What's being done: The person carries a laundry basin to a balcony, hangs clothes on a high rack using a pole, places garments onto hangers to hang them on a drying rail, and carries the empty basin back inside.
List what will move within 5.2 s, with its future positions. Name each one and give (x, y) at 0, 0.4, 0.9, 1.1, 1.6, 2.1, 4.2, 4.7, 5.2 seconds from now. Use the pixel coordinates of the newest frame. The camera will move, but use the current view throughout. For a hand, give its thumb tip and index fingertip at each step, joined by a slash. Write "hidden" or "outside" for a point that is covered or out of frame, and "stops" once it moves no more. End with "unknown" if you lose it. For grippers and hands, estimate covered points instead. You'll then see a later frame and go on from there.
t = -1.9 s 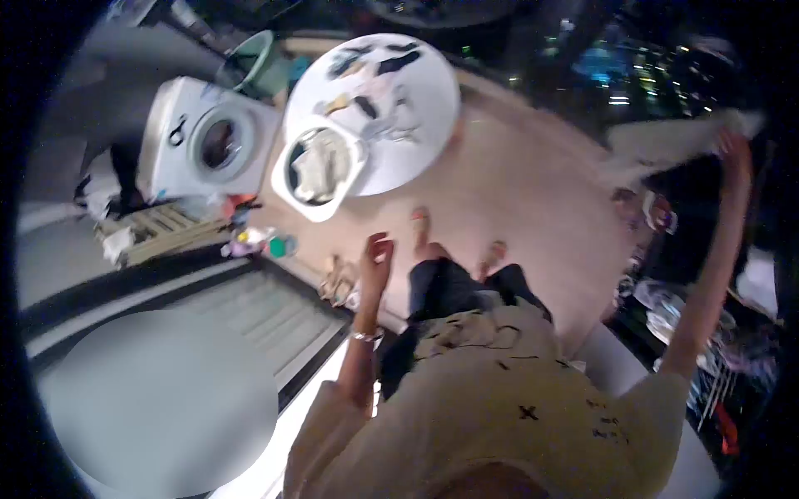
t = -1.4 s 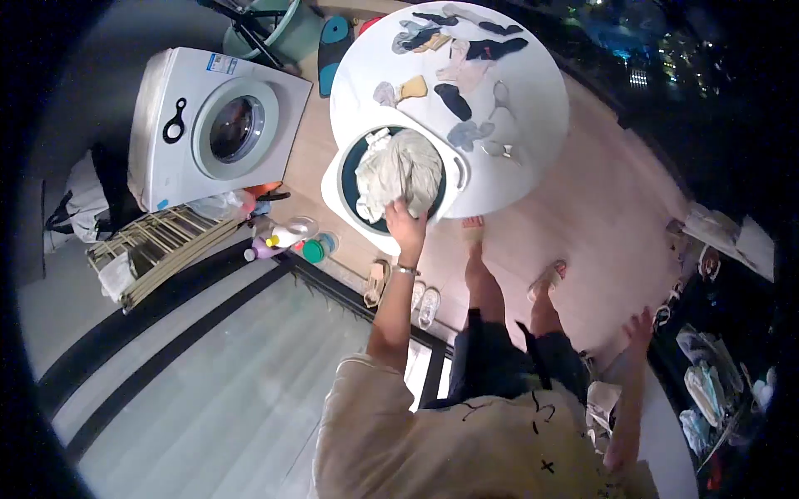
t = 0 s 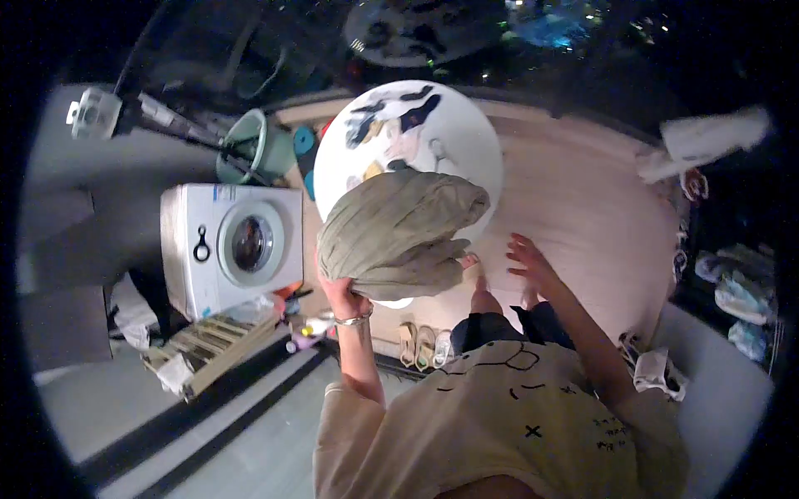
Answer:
beige shorts: (397, 232) (598, 250) (716, 297) (762, 336) hidden hidden hidden hidden hidden
left hand: (347, 269)/(333, 243) (546, 227)/(549, 210) (656, 260)/(645, 247) (719, 291)/(720, 236) (779, 293)/(779, 267) (736, 234)/(732, 218) unknown
right hand: (517, 250)/(515, 240) (644, 257)/(625, 244) (766, 316)/(765, 301) unknown

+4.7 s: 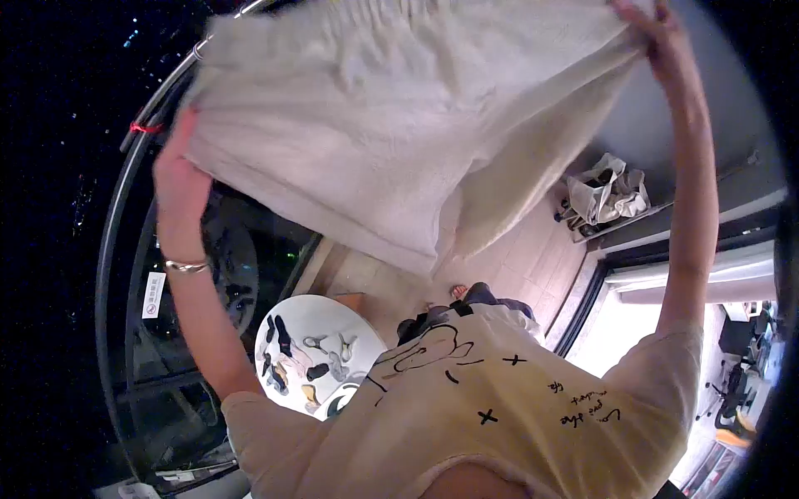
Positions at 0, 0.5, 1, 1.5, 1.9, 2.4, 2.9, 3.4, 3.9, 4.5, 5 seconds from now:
beige shorts: (412, 125) (415, 150) (384, 164) (410, 158) (400, 217) (361, 227) (405, 164) (405, 99) (439, 156) (445, 207) (457, 141)
pink hanger: (350, 15) (350, 15) (350, 15) (350, 15) (350, 15) (337, 19) (342, 64) (354, 139) (408, 201) (390, 86) (455, 68)
left hand: (181, 106)/(206, 90) (237, 172)/(244, 155) (180, 137)/(200, 121) (402, 195)/(422, 197) (407, 245)/(410, 230) (370, 250)/(372, 234) (391, 177)/(402, 166) (446, 135)/(415, 98) (483, 88)/(465, 87) (422, 221)/(419, 226) (369, 45)/(358, 64)
right hand: outside (575, 100)/(558, 57) (571, 18)/outside (360, 78)/(363, 80) (354, 40)/(378, 40) (388, 71)/(389, 69) (466, 231)/(461, 217) (487, 237)/(490, 231) (464, 236)/(471, 235) (465, 184)/(469, 196) (536, 168)/(536, 190)

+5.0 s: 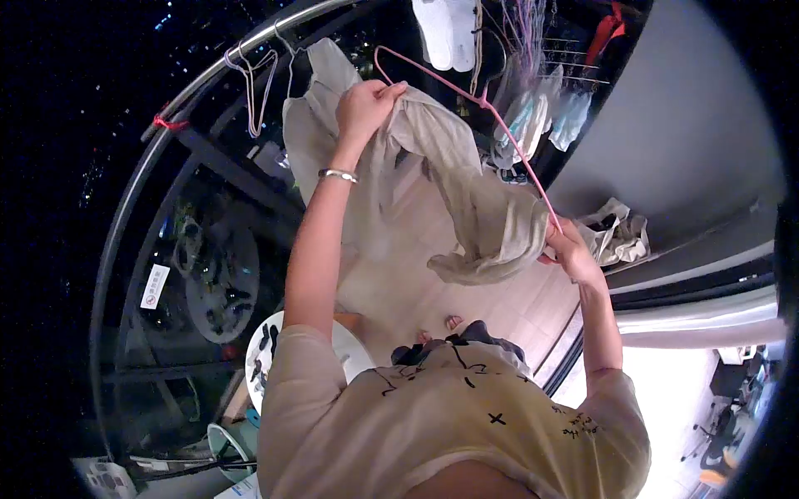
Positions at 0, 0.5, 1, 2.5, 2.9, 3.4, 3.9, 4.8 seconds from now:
beige shorts: (468, 187) (461, 224) (444, 226) (423, 237) (437, 244) (435, 217) (421, 241) (393, 211)
pink hanger: (474, 125) (452, 193) (448, 178) (412, 201) (400, 187) (441, 182) (401, 195) (377, 153)
left hand: (395, 82)/(382, 99) (455, 130)/(453, 137) (456, 154)/(454, 135) (408, 186)/(410, 195) (380, 180)/(381, 192) (445, 152)/(449, 161) (398, 145)/(400, 149) (364, 144)/(366, 155)
right hand: (539, 221)/(536, 241) (452, 267)/(457, 272) (492, 283)/(492, 269) (430, 264)/(417, 244) (485, 216)/(469, 209) (439, 252)/(448, 235) (442, 305)/(432, 294) (446, 108)/(451, 110)

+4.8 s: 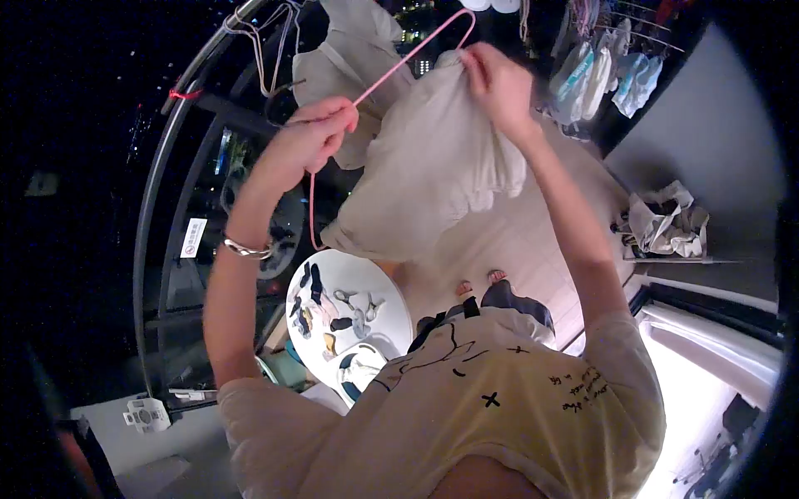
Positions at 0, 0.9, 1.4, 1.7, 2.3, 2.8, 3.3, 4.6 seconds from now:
beige shorts: (431, 162) (420, 153) (400, 91) (408, 73) (396, 75) (429, 84) stops
pink hanger: (375, 119) (364, 105) (339, 38) (340, 20) (352, 24) (370, 33) stops
small white garment: hidden hidden hidden hidden hidden hidden (343, 388) (326, 416)
left hand: (351, 114)/(355, 126) (365, 68)/(373, 76) outside outside outside (302, 252)/(289, 241) (376, 399)/(377, 399) (333, 428)/(334, 417)
right hand: (466, 60)/(475, 61) (521, 131)/(524, 129) (575, 281)/(575, 281) (567, 309)/(568, 309) (568, 298)/(570, 298) (557, 265)/(559, 263) (491, 259)/(492, 255) (391, 353)/(391, 348)

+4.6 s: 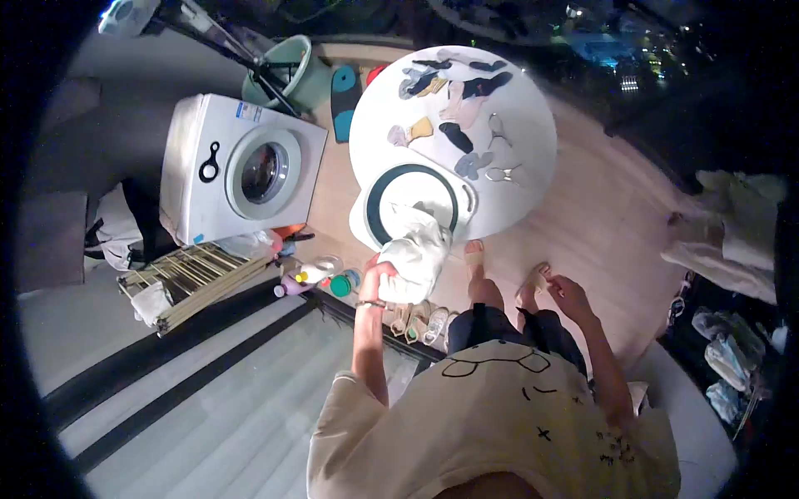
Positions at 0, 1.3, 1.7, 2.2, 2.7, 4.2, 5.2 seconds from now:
small white garment: (415, 256) (693, 352) (714, 357) (720, 354) (726, 372) (697, 344) (697, 322)
left hand: (392, 270)/(399, 250) (696, 347)/(706, 328) (729, 359)/(725, 353) (734, 342)/(738, 324) (722, 322)/(734, 312) (725, 309)/(724, 301) (707, 294)/(708, 284)
right hand: (551, 288)/(552, 281) (696, 368)/(702, 358) (698, 365)/(704, 367) (733, 370)/(735, 366) unknown

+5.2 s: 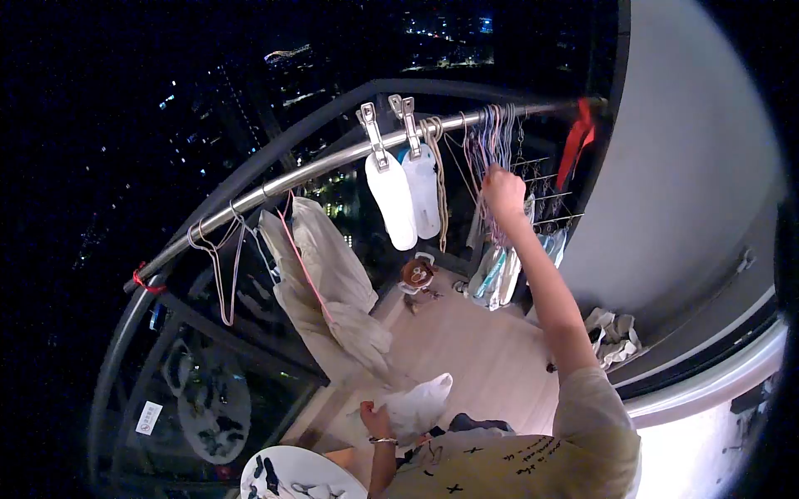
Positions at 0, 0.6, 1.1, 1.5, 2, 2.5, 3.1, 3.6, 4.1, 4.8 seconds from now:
small white garment: (415, 407) (415, 411) (425, 414) (439, 410) (457, 402) (471, 387) (475, 373) (469, 348) (486, 354) (517, 332)
pink hanger: hidden (490, 192) (480, 228) (504, 278) (494, 332) (545, 411) (477, 386) (480, 373) (500, 360) (552, 331)
left hand: (382, 405)/(371, 407) (384, 408)/(373, 410) (396, 408)/(385, 406) (413, 400)/(405, 397) (432, 384)/(422, 381) (449, 367)/(444, 351) (448, 358)/(446, 343) (451, 375)/(460, 342) (474, 345)/(491, 323) (491, 304)/(491, 291)
right hand: (488, 176)/(494, 177) (490, 164)/(494, 164) (501, 242)/(505, 241) (520, 314)/(522, 314) (513, 375)/(516, 373) (540, 412)/(534, 409) (495, 400)/(489, 401) (497, 373)/(491, 375) (516, 363)/(509, 365) (537, 353)/(547, 352)

